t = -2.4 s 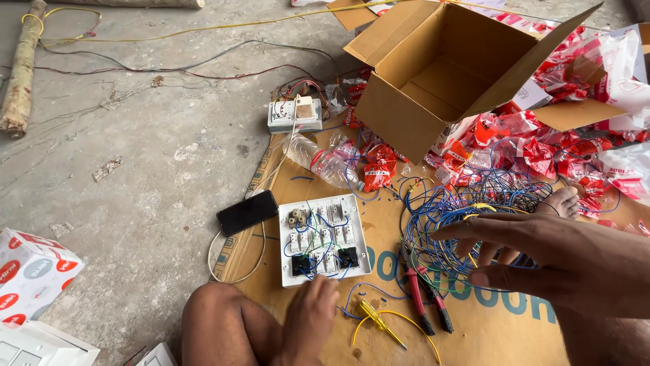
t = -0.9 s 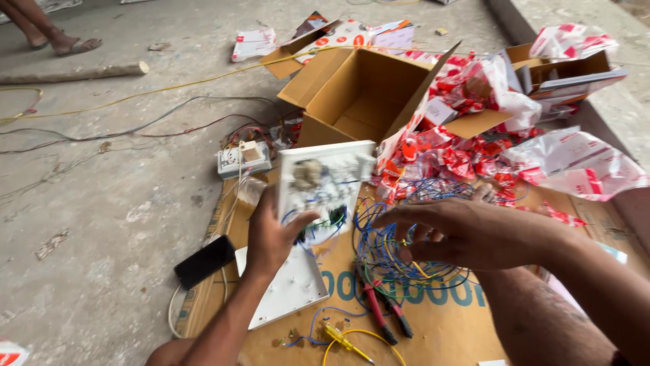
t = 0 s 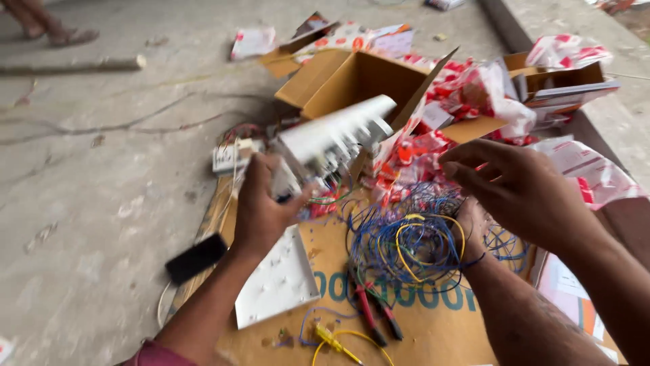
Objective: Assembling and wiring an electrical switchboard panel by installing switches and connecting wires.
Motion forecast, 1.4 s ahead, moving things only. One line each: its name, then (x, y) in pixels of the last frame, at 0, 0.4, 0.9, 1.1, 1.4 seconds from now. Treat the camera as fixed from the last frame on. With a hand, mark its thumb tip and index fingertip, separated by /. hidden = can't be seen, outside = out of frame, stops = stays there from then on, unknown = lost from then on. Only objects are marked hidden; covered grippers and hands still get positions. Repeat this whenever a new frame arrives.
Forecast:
square white switch panel: (330, 145) (258, 281) (273, 296) stops
left hand: (310, 195)/(287, 175) (240, 284)/(243, 283) (259, 300)/(240, 305) (249, 295)/(232, 300) (247, 257)/(242, 257)
right hand: (449, 175)/(446, 168) (438, 223)/(422, 209) (443, 255)/(431, 239) (441, 268)/(428, 253) (442, 285)/(427, 271)

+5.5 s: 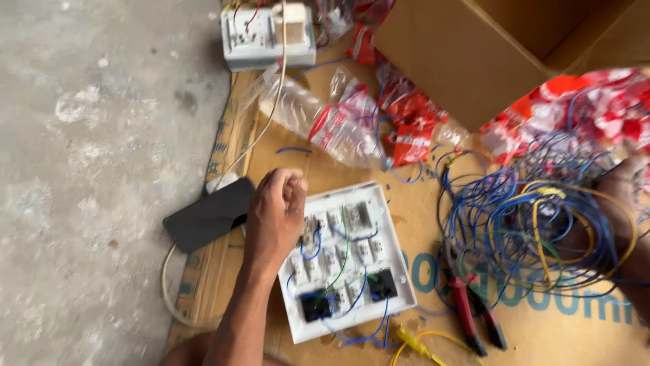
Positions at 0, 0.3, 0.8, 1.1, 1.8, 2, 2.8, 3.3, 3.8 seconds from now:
square white switch panel: (343, 261) (343, 261) (343, 261) (360, 250) (358, 256) (346, 264) (360, 234) (347, 250) (348, 253)
square white back box: hidden hidden hidden (336, 258) (336, 258) (336, 258) (357, 250) (347, 255) (348, 257)
left hand: (304, 178)/(297, 173) (301, 178)/(294, 178) (289, 195)/(272, 206) (289, 186)/(277, 205) (292, 166)/(347, 180) (297, 164)/(327, 174) (301, 168)/(315, 179) (320, 178)/(314, 192) (325, 189)/(316, 189)
right hand: (613, 209)/(587, 194) (515, 246)/(502, 226) (401, 249)/(402, 238) (419, 244)/(421, 242) (329, 298)/(329, 258) (352, 277)/(368, 247) (409, 247)/(413, 237) (397, 256)/(407, 245) (397, 263)/(408, 242)

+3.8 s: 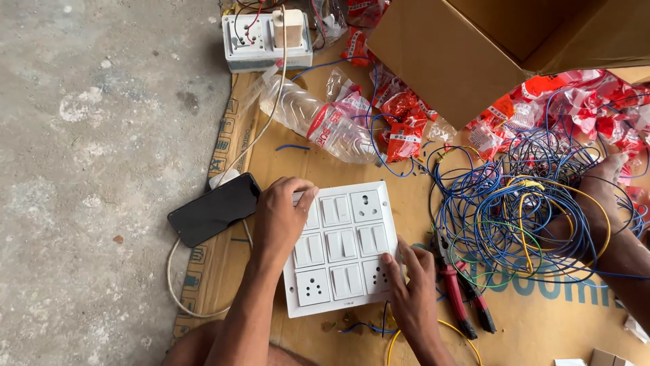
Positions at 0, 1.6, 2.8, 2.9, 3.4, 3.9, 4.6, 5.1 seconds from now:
square white switch panel: (340, 249) (140, 298) outside outside outside outside hidden hidden
square white back box: (340, 252) (153, 293) outside outside outside outside hidden hidden
rectangular white switch panel with red indicator: hidden outside outside outside outside (268, 342) (399, 242) (423, 229)
rectangular white back box: hidden outside outside outside outside outside (350, 212) (355, 254)
left hand: (317, 187)/(309, 187) outside outside outside outside outside/(222, 343) (344, 196)/(344, 183) (343, 191)/(335, 196)

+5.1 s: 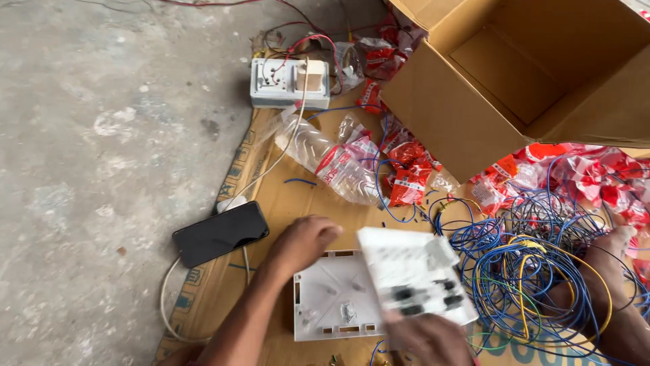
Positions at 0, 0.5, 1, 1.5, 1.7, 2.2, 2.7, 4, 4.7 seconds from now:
rectangular white switch panel with red indicator: (416, 277) (368, 296) (361, 300) (339, 277) (348, 275) stops
tangled bundle of blue and yellow wires: (523, 264) (523, 264) (523, 264) (523, 264) (523, 264) (545, 248) (627, 201) (523, 231) (537, 233)
left hand: (340, 230)/(333, 234) (336, 253)/(335, 247) (333, 255)/(322, 255) (322, 252)/(317, 249) (327, 243)/(316, 244) (338, 228)/(335, 224) (348, 217)/(345, 214) (335, 220)/(335, 218) (353, 222)/(350, 220)
right hand: (399, 332)/(397, 317) (380, 315)/(383, 300) (418, 292)/(422, 274) (419, 283)/(415, 263) (434, 283)/(425, 267) (490, 261)/(529, 251) outside (559, 270)/(556, 261) (546, 263)/(553, 253)

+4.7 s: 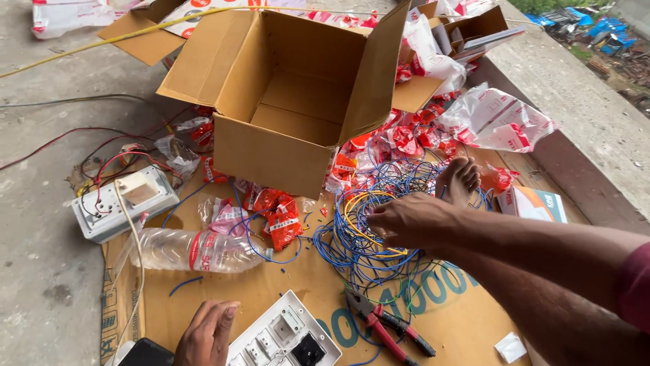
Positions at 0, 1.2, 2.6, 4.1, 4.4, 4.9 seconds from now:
rectangular white switch panel with red indicator: (279, 341) (279, 341) (279, 341) (279, 341) (279, 341) outside
tangled bundle of blue and yellow wires: (381, 219) (368, 241) stops
long blue wire: hidden hidden (293, 236) outside outside outside
pink plastic wrapper: (227, 218) (227, 218) (283, 277) (277, 267) stops
left hand: (229, 310)/(233, 305) (269, 285)/(270, 268) outside outside outside outside
right hand: (385, 248)/(387, 236) (395, 196)/(380, 181) (444, 174)/(442, 182) (305, 359)/(273, 323) outside outside/(305, 347)

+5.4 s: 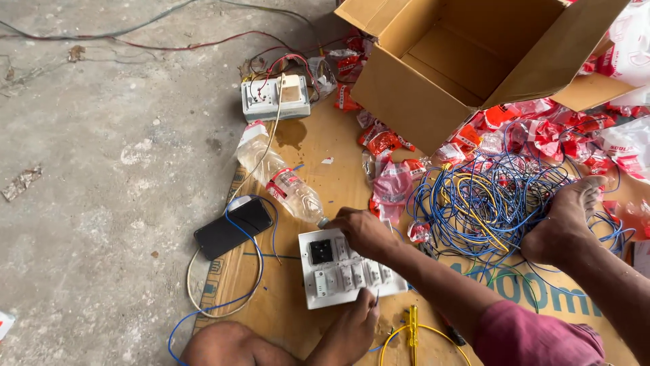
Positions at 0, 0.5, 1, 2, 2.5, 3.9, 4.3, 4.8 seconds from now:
rectangular white switch panel with red indicator: (351, 266) (358, 254) (355, 258) (355, 258) (355, 258) (378, 263) (384, 306) (384, 312)
long blue wire: (234, 300) (223, 294) (228, 294) (196, 323) (185, 327) (204, 358) stops
left hand: (375, 309)/(370, 305) (368, 263)/(360, 260) (363, 300)/(359, 300) (354, 334)/(351, 331) (354, 337)/(347, 338) (363, 289)/(367, 272) (380, 275)/(376, 263) (369, 265)/(370, 256)
right hand: (349, 231)/(326, 228) (405, 248)/(393, 239) (391, 278)/(388, 289) (389, 307)/(390, 310) (386, 318)/(386, 315) (438, 260)/(433, 260) (439, 266)/(421, 269) (444, 266)/(418, 267)

